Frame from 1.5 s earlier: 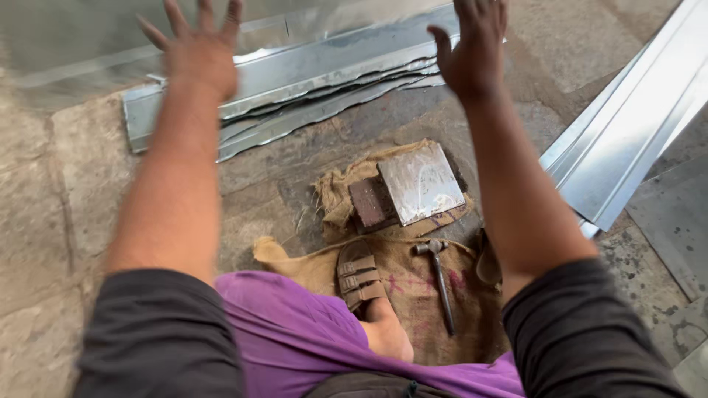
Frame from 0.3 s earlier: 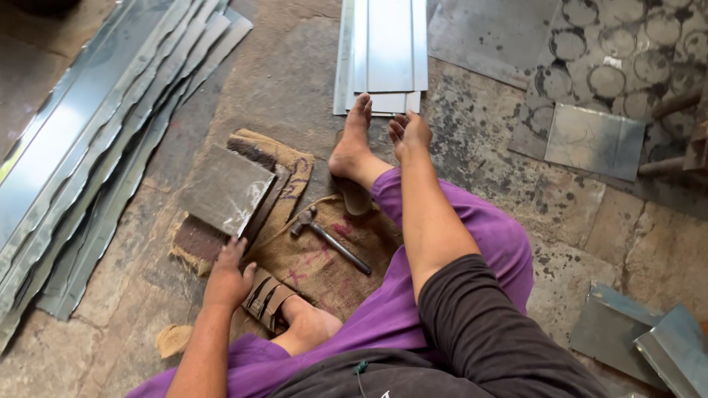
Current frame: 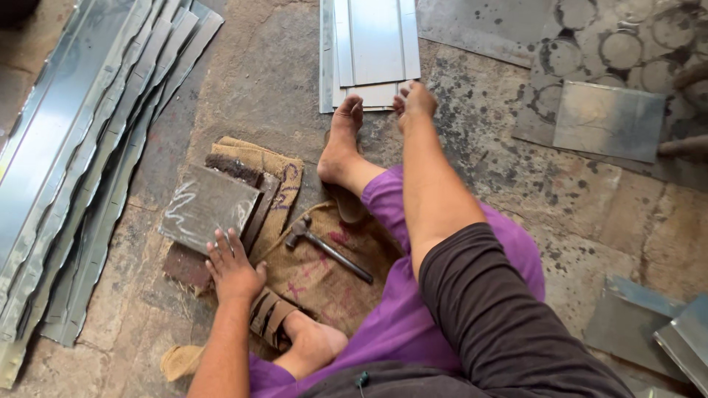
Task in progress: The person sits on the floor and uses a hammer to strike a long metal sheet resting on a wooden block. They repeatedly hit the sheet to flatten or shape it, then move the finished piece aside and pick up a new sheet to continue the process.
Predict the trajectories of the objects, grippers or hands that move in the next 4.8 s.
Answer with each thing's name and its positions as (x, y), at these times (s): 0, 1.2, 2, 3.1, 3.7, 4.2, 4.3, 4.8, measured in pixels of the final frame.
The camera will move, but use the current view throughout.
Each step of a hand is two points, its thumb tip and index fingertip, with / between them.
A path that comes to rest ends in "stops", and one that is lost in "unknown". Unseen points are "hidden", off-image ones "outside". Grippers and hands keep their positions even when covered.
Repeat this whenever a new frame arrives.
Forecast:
ball-peen hammer: (330, 251) (330, 251) (330, 251) (330, 251) (345, 253) (349, 245) stops
long ribbed metal sheet: (376, 33) outside (212, 103) (190, 253) (171, 239) (183, 195) (182, 196) (184, 205)
left hand: (263, 263)/(226, 230) (280, 280)/(231, 247) (233, 241)/(247, 230) (168, 304)/(168, 278) (187, 286)/(193, 285) (188, 267)/(189, 278) (190, 266)/(190, 280) (190, 271)/(186, 286)
right hand: (413, 83)/(408, 87) (420, 48)/(424, 47) (305, 163)/(323, 130) (339, 230)/(333, 240) (345, 256)/(346, 244) (357, 250)/(362, 238) (361, 254)/(364, 239) (358, 260)/(364, 240)

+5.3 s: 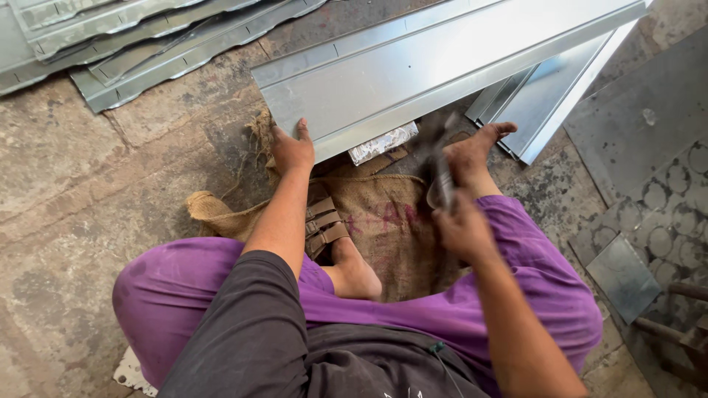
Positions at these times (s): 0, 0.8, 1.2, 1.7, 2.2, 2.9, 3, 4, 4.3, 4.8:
ball-peen hammer: (439, 177) (451, 127) (446, 180) (639, 252) (613, 158) (592, 227) (496, 196) (408, 171) (413, 177) (394, 163)
long ribbed metal sheet: (437, 61) (447, 56) (433, 60) (432, 67) (432, 69) (433, 61) (432, 57) (428, 63) (423, 69) (435, 65)
left hand: (302, 119)/(277, 127) (304, 116)/(275, 122) (302, 121)/(273, 127) (308, 120)/(271, 123) (310, 120)/(272, 122) (300, 118)/(260, 120) (299, 118)/(261, 120) (304, 117)/(271, 120) stops
right hand: (442, 212)/(446, 206) (442, 181)/(448, 179) (407, 199)/(414, 193) (554, 222)/(532, 201) (564, 179)/(532, 173) (498, 205)/(484, 189) (446, 189)/(441, 184) (417, 199)/(416, 203) (412, 197)/(413, 203) (408, 192)/(411, 199)

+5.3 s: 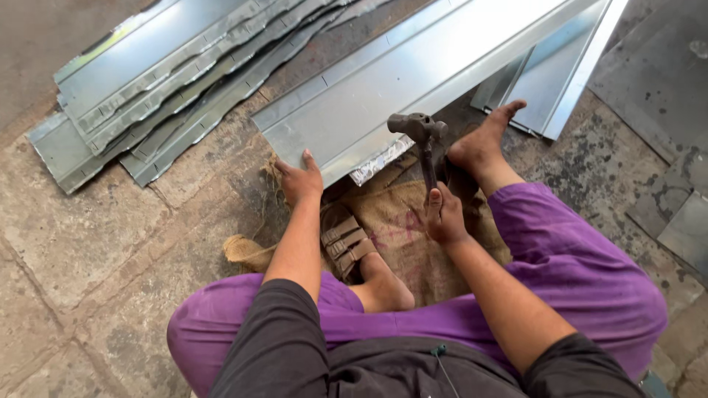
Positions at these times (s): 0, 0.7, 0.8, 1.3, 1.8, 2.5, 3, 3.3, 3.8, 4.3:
ball-peen hammer: (427, 164) (459, 169) (473, 166) (505, 171) (469, 157) (388, 162) (598, 253) (396, 117) (378, 158) (520, 215)
long ribbed metal sheet: (418, 72) (441, 79) (445, 88) (455, 136) (461, 121) (462, 105) (468, 107) (473, 107) (462, 116) (471, 113)
left hand: (307, 154)/(273, 162) (310, 171)/(278, 172) (319, 187)/(287, 186) (322, 224)/(280, 219) (332, 160)/(299, 144) (327, 161)/(303, 160) (325, 165)/(305, 158) (322, 164)/(304, 152) (321, 166)/(306, 162) (325, 168)/(310, 163)
right hand: (430, 192)/(428, 200) (463, 188)/(463, 202) (474, 191)/(469, 208) (491, 193)/(488, 203) (474, 194)/(464, 209) (400, 183)/(408, 183) (424, 183)/(415, 180) (410, 163)/(405, 163) (397, 177)/(397, 177) (419, 178)/(419, 175)

